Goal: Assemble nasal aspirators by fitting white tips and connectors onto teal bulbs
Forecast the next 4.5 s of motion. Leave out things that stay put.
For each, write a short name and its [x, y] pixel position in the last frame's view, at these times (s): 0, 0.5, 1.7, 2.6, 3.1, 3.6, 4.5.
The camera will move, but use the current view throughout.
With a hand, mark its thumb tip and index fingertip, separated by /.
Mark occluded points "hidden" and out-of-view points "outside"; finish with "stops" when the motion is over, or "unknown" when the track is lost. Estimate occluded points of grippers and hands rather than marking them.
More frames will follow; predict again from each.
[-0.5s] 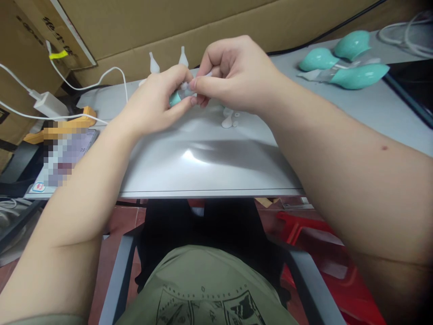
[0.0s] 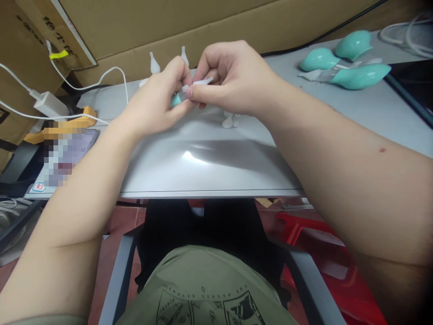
teal nasal aspirator with white tip: [185, 90] [192, 86] [203, 91] stops
left hand: [195, 107]/[193, 94] [199, 112]/[208, 68] [193, 119]/[193, 111] [193, 125]/[196, 114] [193, 127]/[196, 117] [193, 128]/[196, 118] [193, 130]/[194, 120]
right hand: [189, 98]/[200, 86] [201, 76]/[205, 66] [206, 89]/[209, 80] [199, 92]/[210, 84] [203, 93]/[210, 87] [203, 98]/[211, 89] [218, 117]/[210, 90]

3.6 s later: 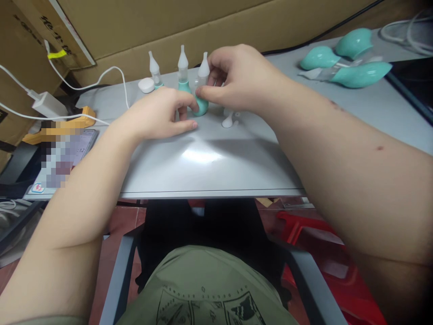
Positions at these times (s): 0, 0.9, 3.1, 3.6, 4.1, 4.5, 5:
small white cone tip: [227, 122] [227, 122] [227, 122] [227, 122] [216, 114] [204, 106] [200, 113]
left hand: [193, 128]/[196, 118] [192, 130]/[193, 119] [192, 128]/[192, 119] [192, 129]/[192, 118] [193, 128]/[194, 117] [208, 115]/[203, 116] [203, 118]/[204, 112]
right hand: [202, 97]/[210, 88] [217, 116]/[210, 90] unknown

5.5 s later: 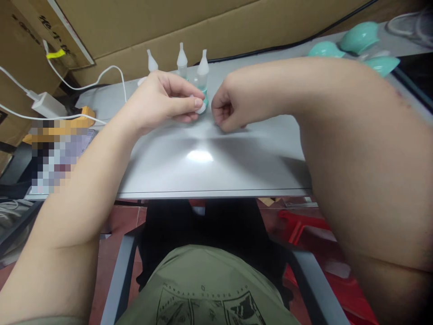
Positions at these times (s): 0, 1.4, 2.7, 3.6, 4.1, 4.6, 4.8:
small white cone tip: [201, 106] [194, 61] [198, 76] [198, 76] [198, 82] stops
tiny white valve insert: [217, 125] [200, 61] hidden hidden hidden hidden hidden
left hand: [201, 106]/[201, 103] [190, 68]/[179, 61] [203, 84]/[199, 68] [205, 87]/[197, 67] [211, 90]/[199, 72] [204, 87]/[205, 80] [204, 94]/[202, 79]
right hand: [233, 122]/[229, 123] [194, 63]/[202, 56] [195, 77]/[204, 76] [185, 72]/[205, 69] [194, 73]/[205, 72] [180, 75]/[205, 77] [181, 82]/[205, 80]

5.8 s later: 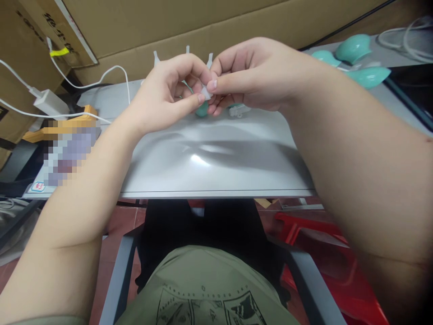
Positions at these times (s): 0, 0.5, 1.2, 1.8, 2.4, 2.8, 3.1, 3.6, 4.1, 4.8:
small white cone tip: [206, 93] [205, 99] [205, 103] [206, 102] [206, 97] [207, 96] [207, 97] [208, 93] [208, 90] [203, 80]
left hand: [208, 103]/[209, 93] [216, 110]/[206, 98] [219, 118]/[209, 100] [226, 117]/[208, 100] [219, 111]/[203, 91] [222, 108]/[209, 90] [222, 107]/[207, 93] [216, 101]/[208, 87] [214, 93]/[200, 84] [208, 88]/[199, 72]
right hand: [193, 91]/[208, 90] [197, 99]/[206, 98] [195, 105]/[206, 101] [197, 102]/[205, 103] [200, 102]/[210, 92] [204, 103]/[210, 89] [209, 102]/[207, 91] [213, 96]/[216, 85] [214, 93]/[217, 84] [205, 85]/[216, 75]

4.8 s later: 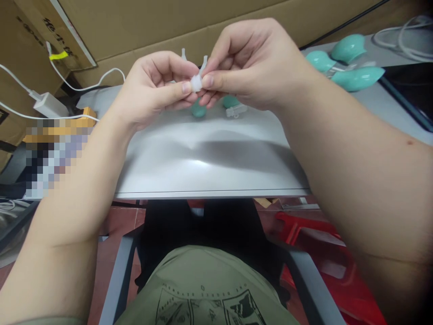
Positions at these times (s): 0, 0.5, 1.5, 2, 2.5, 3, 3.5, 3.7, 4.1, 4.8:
small white cone tip: [196, 83] [198, 90] [200, 95] [201, 93] [191, 125] [190, 129] stops
clear plastic connector: [236, 111] [236, 111] [236, 111] [236, 111] [236, 111] [236, 111] [231, 113] [229, 111] [231, 128] [217, 133]
left hand: [201, 91]/[193, 75] [202, 95]/[194, 81] [202, 110]/[196, 92] [203, 102]/[199, 85] [189, 127]/[192, 126] [188, 134]/[192, 131] [194, 130]/[192, 125] [195, 128]/[194, 123] [197, 121]/[197, 117] [213, 114]/[201, 112]
right hand: [196, 88]/[208, 78] [199, 95]/[203, 84] [199, 99]/[203, 84] [198, 94]/[203, 83] [225, 44]/[235, 48] [244, 70]/[234, 68] [232, 112]/[230, 103] [231, 115]/[228, 108] [229, 115]/[227, 108] [225, 141]/[222, 139]

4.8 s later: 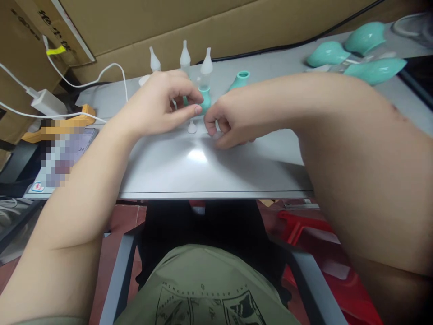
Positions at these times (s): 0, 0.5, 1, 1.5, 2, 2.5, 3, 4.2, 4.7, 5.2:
clear plastic connector: [217, 132] [210, 97] [187, 93] [185, 80] [188, 81] [185, 75] [187, 75] [189, 76] stops
left hand: [212, 112]/[200, 111] [214, 124]/[230, 77] [207, 96]/[202, 100] [188, 96]/[193, 91] [197, 75]/[203, 68] [197, 66]/[197, 62] [194, 66]/[199, 61] [200, 76]/[200, 62] [203, 73]/[200, 78] [201, 68]/[193, 79]
right hand: [225, 141]/[222, 138] [198, 106]/[201, 99] [221, 103]/[215, 109] [224, 108]/[232, 104] [237, 111]/[232, 110] [188, 79]/[195, 77] [192, 77]/[193, 74] [193, 79]/[199, 78] [192, 84]/[177, 67] [182, 85]/[188, 72]

